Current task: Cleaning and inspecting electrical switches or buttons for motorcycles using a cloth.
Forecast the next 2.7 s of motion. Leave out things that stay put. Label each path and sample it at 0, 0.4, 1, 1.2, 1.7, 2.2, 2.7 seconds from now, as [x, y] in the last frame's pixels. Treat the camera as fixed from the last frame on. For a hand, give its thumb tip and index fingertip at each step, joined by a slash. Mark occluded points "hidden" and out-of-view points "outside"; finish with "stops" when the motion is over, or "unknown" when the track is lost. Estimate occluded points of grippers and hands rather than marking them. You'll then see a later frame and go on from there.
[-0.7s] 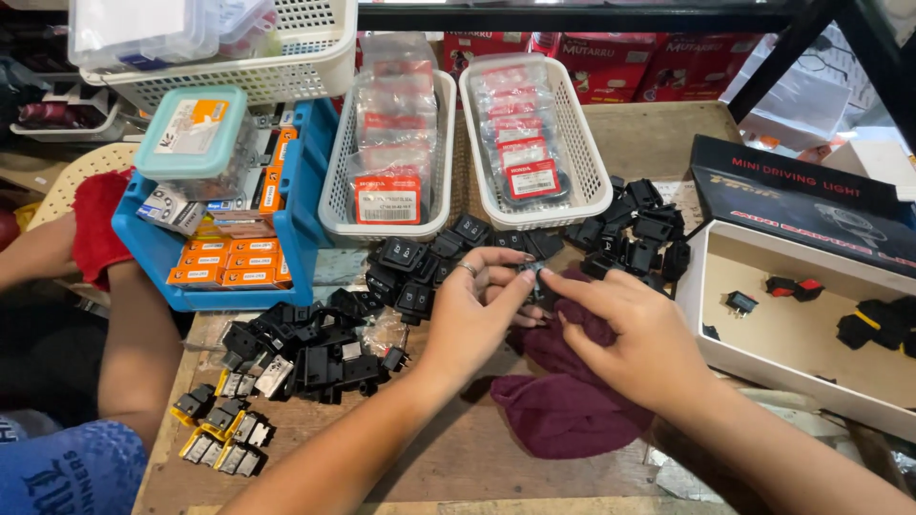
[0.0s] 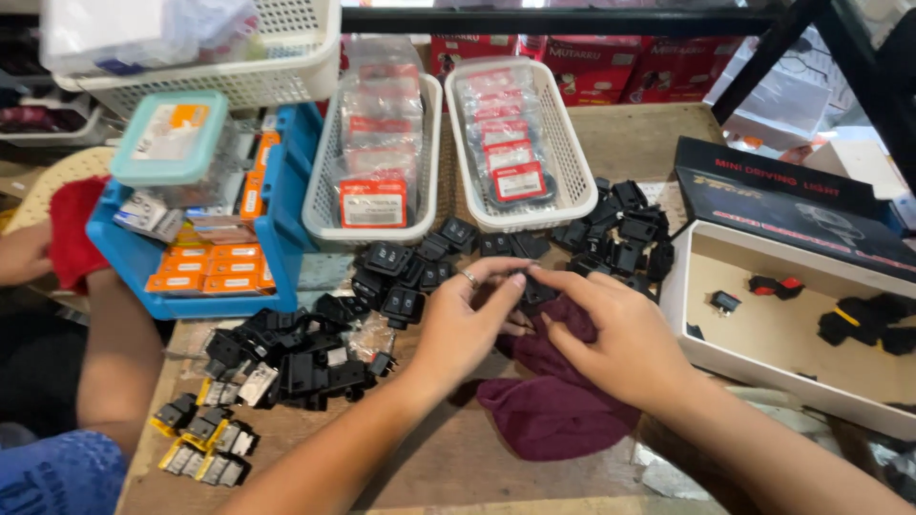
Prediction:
small black switch: [532, 288] [535, 291] [525, 277] [529, 279] [528, 273] [541, 269] [533, 273]
left hand: [522, 281]/[529, 267] [519, 285]/[532, 272] [531, 305]/[535, 251] [531, 303]/[539, 249] [530, 301]/[532, 250] [544, 294]/[538, 245] [541, 297]/[532, 244]
right hand: [552, 326]/[534, 276] [555, 323]/[535, 282] [557, 322]/[553, 244] [561, 317]/[572, 239] [563, 312]/[579, 300] [563, 314]/[568, 300] [564, 312]/[563, 295]

